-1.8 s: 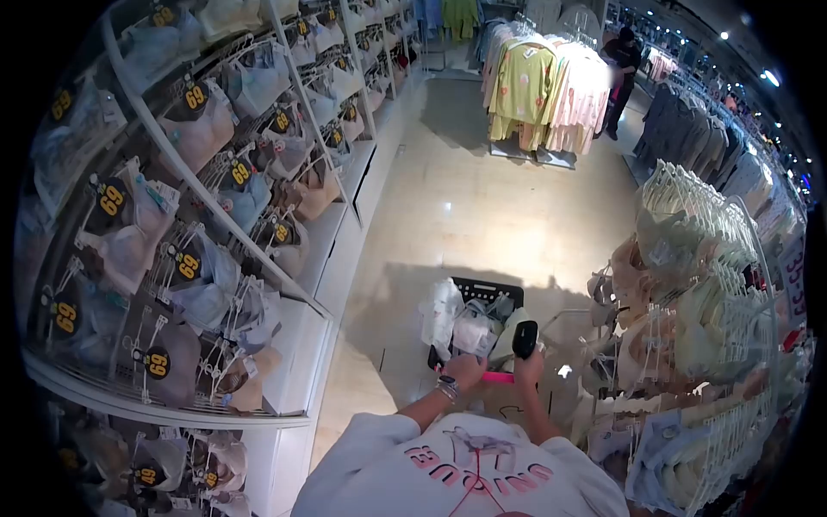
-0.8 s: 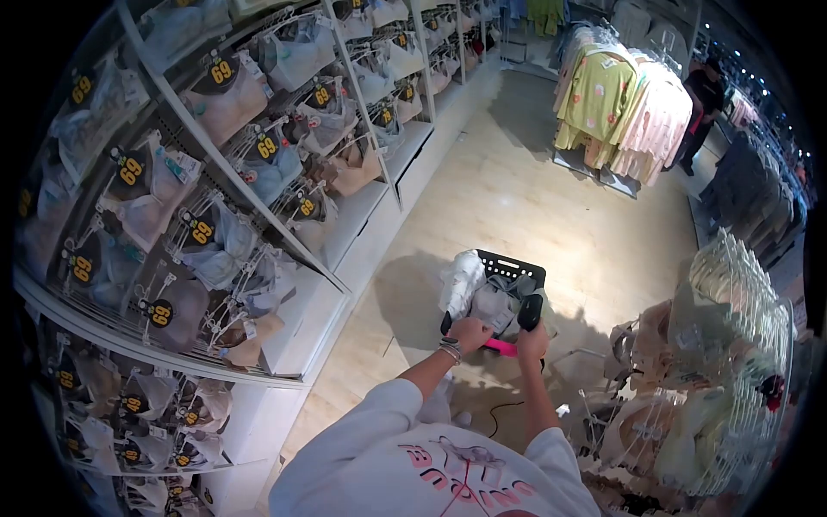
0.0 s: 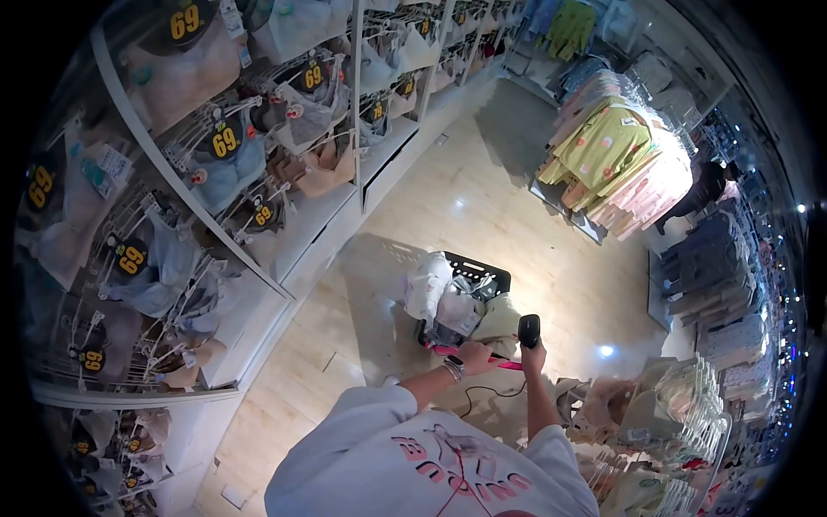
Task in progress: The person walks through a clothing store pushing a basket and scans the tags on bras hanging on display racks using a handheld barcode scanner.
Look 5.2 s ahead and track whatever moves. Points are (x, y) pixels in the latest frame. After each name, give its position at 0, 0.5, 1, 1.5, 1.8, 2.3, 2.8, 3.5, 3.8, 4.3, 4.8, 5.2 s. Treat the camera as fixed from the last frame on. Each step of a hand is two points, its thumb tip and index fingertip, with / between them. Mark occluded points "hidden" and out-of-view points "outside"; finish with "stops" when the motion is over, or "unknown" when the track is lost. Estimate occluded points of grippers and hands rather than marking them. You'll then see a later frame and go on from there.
black shopping basket cart with pink handle: (465, 308) (479, 264) (494, 218) (478, 186) (464, 169) (452, 166) (454, 153) (452, 147) (454, 147) (454, 155) stops
black handheld barcode scanner: (529, 331) (530, 282) (525, 233) (519, 199) (519, 183) (517, 166) (513, 159) (513, 151) (516, 152) (521, 161) (525, 172) (524, 170)
left hand: (503, 362)/(481, 361) (515, 305)/(497, 306) (517, 247)/(505, 249) (509, 209)/(497, 212) (504, 190)/(493, 193) (386, 182)/(382, 183) (359, 168)/(348, 166) (348, 177)/(344, 175) (354, 176)/(349, 173) (333, 165)/(332, 166) (345, 173)/(333, 172) (439, 152)/(435, 154)
right hand: (523, 342)/(531, 336) (529, 295)/(534, 290) (526, 244)/(530, 240) (520, 209)/(524, 206) (519, 193)/(523, 187) (515, 174)/(520, 170) (511, 165)/(516, 160) (511, 156)/(515, 154) (513, 158)/(519, 156) (517, 167)/(524, 166) (520, 178)/(527, 177) (522, 176)/(527, 176)

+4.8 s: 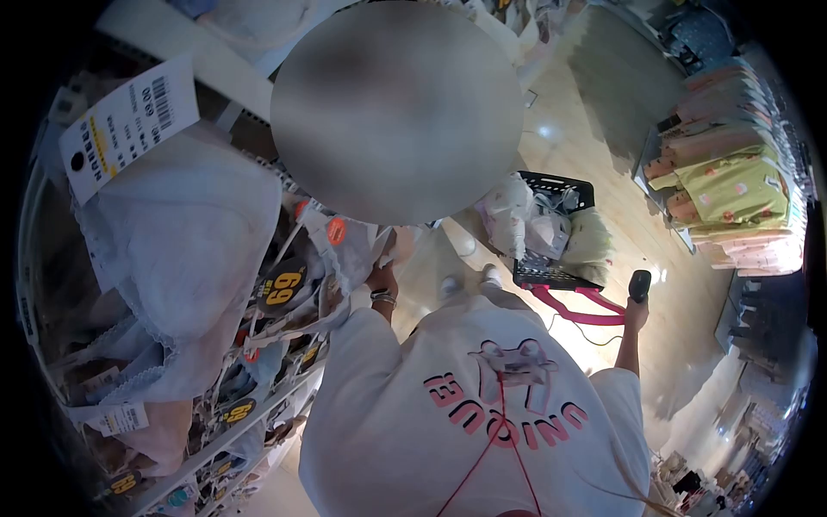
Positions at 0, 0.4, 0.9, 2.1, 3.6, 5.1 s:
black shopping basket cart with pink handle: (552, 233) (559, 235) (577, 242) (621, 241) (650, 139) (661, 65)
black handheld barcode scanner: (640, 286) (639, 286) (636, 294) (637, 276) (674, 174) (667, 81)
left hand: (398, 266)/(381, 257) (530, 294)/(525, 280) (581, 326)/(581, 321) (587, 276)/(592, 269) (652, 180)/(653, 177) (648, 75)/(646, 70)
right hand: (631, 298)/(640, 291) (633, 300)/(640, 294) (630, 308)/(637, 306) (626, 287)/(631, 289) (672, 184)/(677, 184) (668, 90)/(671, 87)

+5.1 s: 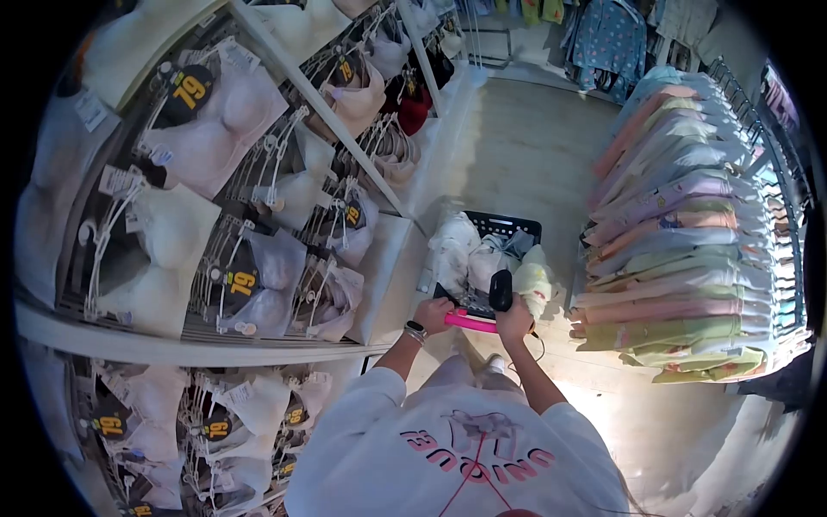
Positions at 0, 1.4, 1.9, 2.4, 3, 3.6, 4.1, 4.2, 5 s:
black shopping basket cart with pink handle: (488, 265) (500, 143) (506, 129) (499, 133) stops
black handheld barcode scanner: (501, 291) (534, 168) (533, 161) (539, 158) stops
left hand: (457, 315)/(450, 311) (490, 176)/(486, 172) (499, 167)/(499, 164) (416, 173)/(410, 170) (410, 170)/(411, 172) (413, 181)/(414, 182) (420, 175)/(418, 174) (422, 173)/(419, 173) (425, 164)/(424, 167)
right hand: (502, 310)/(510, 298) (530, 177)/(540, 172) (530, 170)/(539, 165) (535, 165)/(542, 159) stops

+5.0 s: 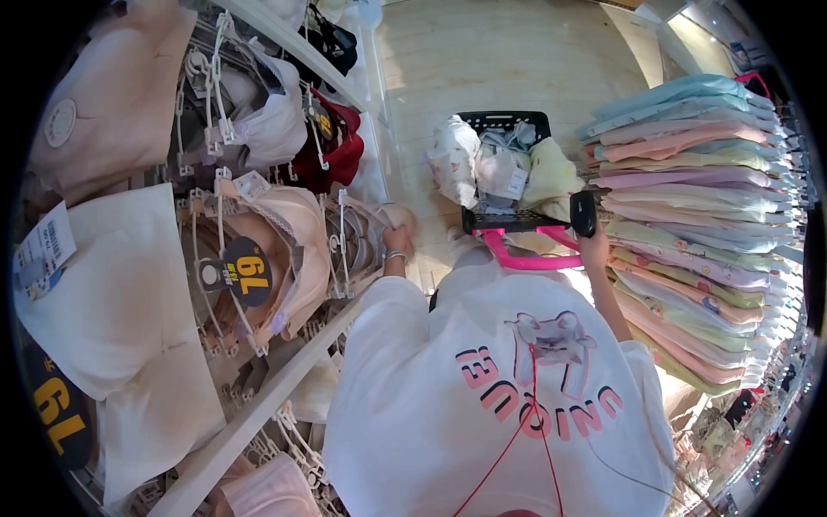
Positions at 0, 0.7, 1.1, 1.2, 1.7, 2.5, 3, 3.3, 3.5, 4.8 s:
left hand: (405, 226)/(401, 224) (400, 238)/(398, 234) (398, 239)/(398, 237) (398, 240)/(398, 238) (402, 235)/(402, 233) (399, 225)/(400, 228) (396, 224)/(399, 224) (400, 218)/(395, 218) (400, 218)/(392, 220) (388, 223)/(389, 224)

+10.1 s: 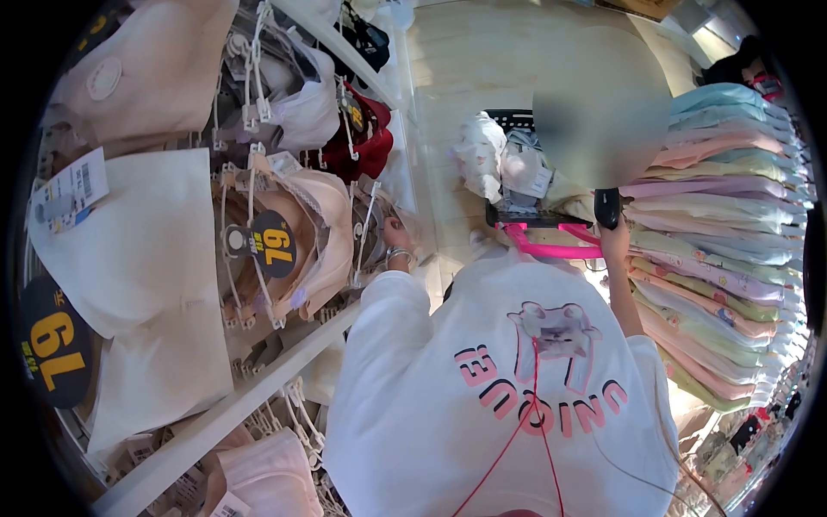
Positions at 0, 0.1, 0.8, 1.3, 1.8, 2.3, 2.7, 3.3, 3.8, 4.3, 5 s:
black shopping basket cart with pink handle: (526, 172) (523, 172) (529, 170) (531, 171) (537, 174) (555, 171) (569, 171) (558, 168) (598, 180) stops
black handheld barcode scanner: (607, 207) (607, 206) (607, 206) (607, 206) (602, 205) (601, 201) (603, 201) (601, 198) (671, 212) (684, 203) (702, 214)
beige bra on white hanger: (401, 225) (399, 223) (405, 224) (399, 221) (398, 220) (399, 225) (408, 227) (402, 228) (488, 189) (632, 166) (617, 174)
left hand: (398, 223)/(396, 221) (399, 222)/(395, 221) (399, 224)/(394, 212) (397, 218)/(400, 217) (406, 242)/(398, 234) (377, 255)/(367, 257) (375, 252)/(375, 252) (376, 241)/(373, 242) (416, 220)/(425, 217) (468, 170)/(490, 166) (428, 180)/(439, 171)
right hand: (600, 221)/(611, 213) (600, 220)/(610, 213) (600, 221)/(611, 213) (599, 220)/(610, 213) (598, 220)/(607, 210) (599, 219)/(608, 208) (601, 218)/(610, 207) (599, 216)/(608, 203) (659, 222)/(660, 210) (696, 231)/(671, 183) (705, 238)/(688, 187)

